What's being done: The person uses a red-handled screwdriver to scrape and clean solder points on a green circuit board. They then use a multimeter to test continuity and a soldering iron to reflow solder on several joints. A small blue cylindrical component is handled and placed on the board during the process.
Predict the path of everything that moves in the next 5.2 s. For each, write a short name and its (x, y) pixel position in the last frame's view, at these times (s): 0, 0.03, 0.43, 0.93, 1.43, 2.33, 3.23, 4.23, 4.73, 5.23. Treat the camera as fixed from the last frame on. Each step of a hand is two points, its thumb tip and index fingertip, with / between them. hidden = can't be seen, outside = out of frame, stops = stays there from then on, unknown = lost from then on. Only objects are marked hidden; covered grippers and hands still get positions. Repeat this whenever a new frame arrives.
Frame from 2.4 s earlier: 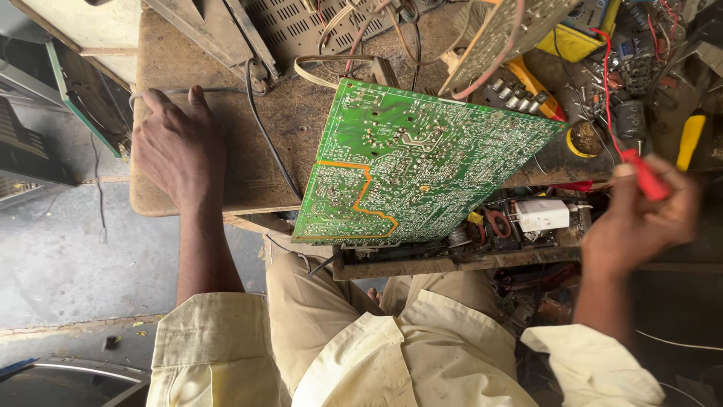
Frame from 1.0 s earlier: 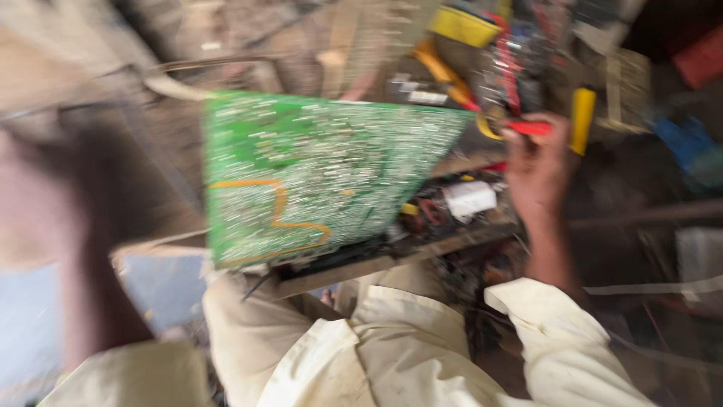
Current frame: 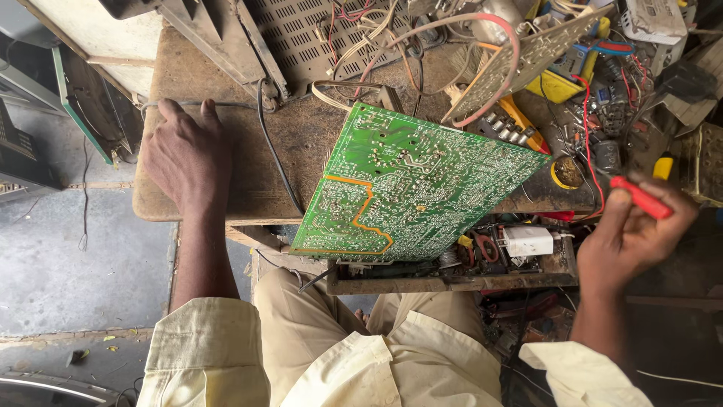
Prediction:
red-handled screwdriver: (633, 192) (630, 196) (515, 209) (487, 197) (481, 195) (469, 187) (469, 176) (439, 169) (441, 157) (428, 158)
right hand: (623, 195)/(648, 191) (620, 199)/(645, 195) (514, 219)/(530, 207) (486, 207)/(498, 193) (480, 205)/(493, 188) (468, 199)/(483, 183) (469, 187)/(482, 174) (440, 177)/(454, 163) (442, 166)/(456, 151) (430, 169)/(441, 153)

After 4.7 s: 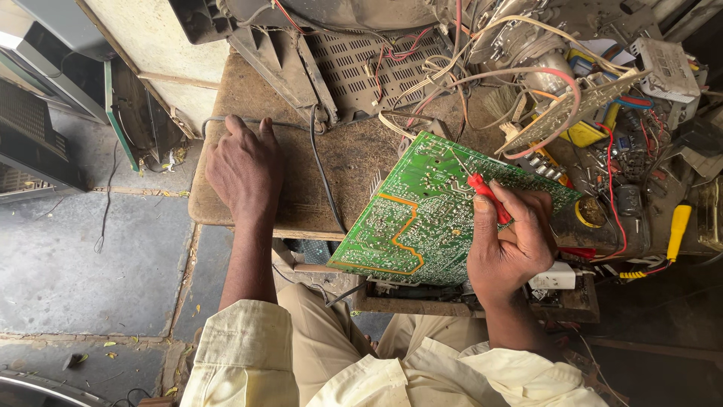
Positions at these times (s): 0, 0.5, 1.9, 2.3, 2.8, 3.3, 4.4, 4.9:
red-handled screwdriver: (480, 187) (468, 187) (472, 187) (471, 185) (465, 185) (471, 188) (455, 179) (457, 178)
right hand: (480, 195)/(495, 182) (468, 197)/(481, 183) (476, 193)/(481, 182) (472, 193)/(486, 182) (464, 195)/(471, 194) (467, 196)/(475, 200) (449, 188)/(461, 187) (453, 187)/(464, 186)

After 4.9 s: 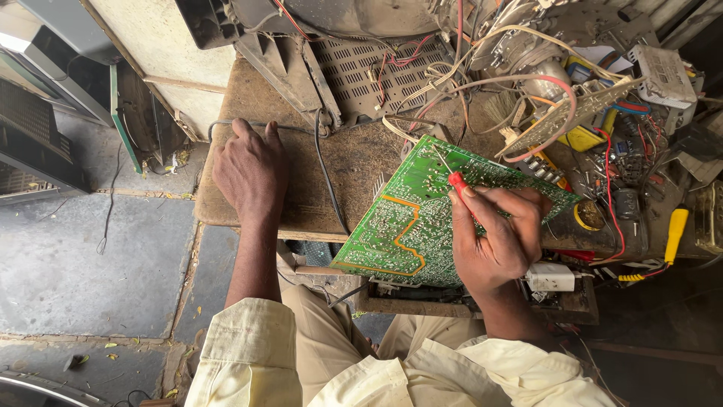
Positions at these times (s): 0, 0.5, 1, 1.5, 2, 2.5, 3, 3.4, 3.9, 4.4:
red-handled screwdriver: (458, 182) (466, 186) (464, 190) (536, 226) (581, 245) (554, 249) (565, 242) (594, 248) (610, 259) (609, 264)
left hand: (274, 125)/(251, 142) (275, 124)/(251, 141) (273, 125)/(248, 138) (270, 123)/(246, 134) (269, 123)/(242, 131) (271, 120)/(246, 133) (273, 120)/(248, 130) (273, 116)/(248, 130) (271, 119)/(246, 138) (264, 126)/(239, 131)
right hand: (454, 191)/(465, 189) (459, 194)/(474, 187) (459, 198)/(472, 192) (542, 232)/(548, 225) (604, 256)/(581, 248) (534, 249)/(544, 238) (554, 244)/(561, 233) (589, 249)/(579, 245) (607, 256)/(596, 255) (603, 260)/(604, 258)

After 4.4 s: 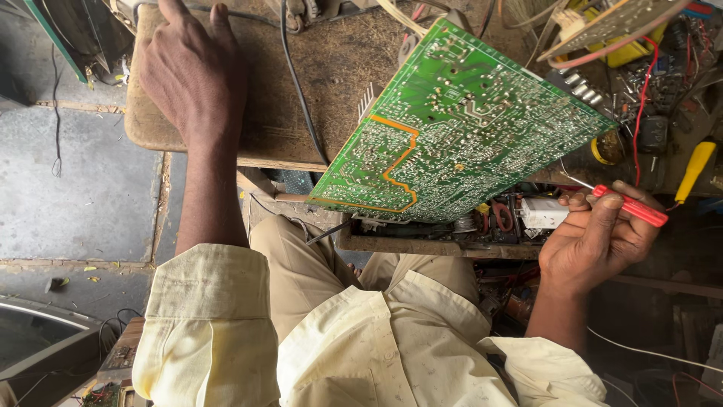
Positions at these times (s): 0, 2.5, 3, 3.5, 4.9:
red-handled screwdriver: (621, 201) (582, 86) stops
blue analog multimeter in yellow case: (616, 34) (616, 34) hidden hidden (166, 92)
red multimeter lead: (639, 115) (639, 115) (703, 181) outside (402, 166)
left hand: (217, 13)/(183, 19) outside/(188, 11) outside (212, 74)/(198, 80) (125, 82)/(149, 80)

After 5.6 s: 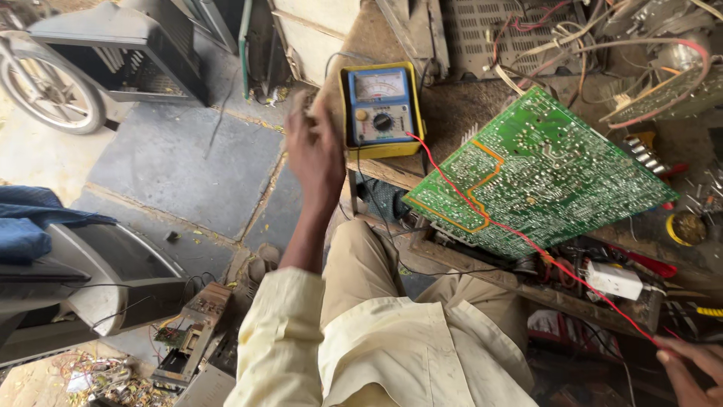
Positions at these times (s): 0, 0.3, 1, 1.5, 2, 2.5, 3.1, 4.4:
red multimeter lead: (525, 240) (503, 252) (490, 230) stops
black multimeter lead: (395, 251) (384, 241) (383, 311) (403, 327) (377, 271) (379, 285) (398, 265) (350, 231)
left hand: (329, 112)/(312, 107) (372, 228)/(371, 213) (368, 254)/(386, 256) (450, 288)/(447, 272) (431, 303)/(441, 293) (441, 304)/(447, 294) (450, 318)/(458, 306) (405, 295)/(411, 295)
right hand: (653, 347)/(653, 332) (649, 347)/(652, 342) (493, 295)/(490, 277) (452, 338)/(438, 317) (500, 294)/(500, 273) (498, 300)/(496, 286) (467, 317)/(466, 307) outside

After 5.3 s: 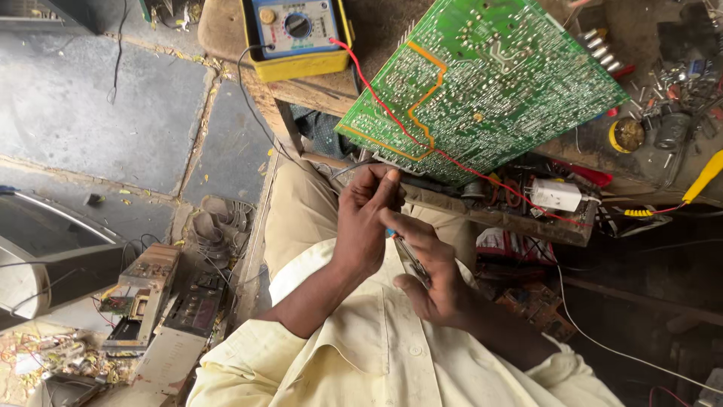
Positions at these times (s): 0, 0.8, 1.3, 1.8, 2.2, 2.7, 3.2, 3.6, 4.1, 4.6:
black multimeter lead: (288, 153) (306, 174) (310, 172) (308, 171) (297, 151) (294, 161) (296, 163) (309, 161) (290, 154) (292, 172)
blue-handled wire cutters: (409, 256) (439, 214) (437, 218) (434, 216) (434, 231) (506, 238) (518, 223) (529, 210) stops
left hand: (393, 173)/(398, 180) (417, 202)/(427, 196) (418, 204)/(425, 195) (418, 204)/(420, 195) (431, 233)/(418, 205) (406, 215)/(409, 207) (416, 219)/(422, 212) (425, 231)/(428, 220) (415, 245)/(417, 238) (414, 241)/(428, 222)
right hand: (395, 270)/(404, 236) (433, 212)/(446, 188) (434, 214)/(442, 198) (434, 219)/(441, 208) (436, 240)/(444, 224) (486, 231)/(506, 217) (486, 221)/(500, 202) (438, 224)/(443, 216) (428, 250)/(431, 249) (436, 232)/(441, 219)

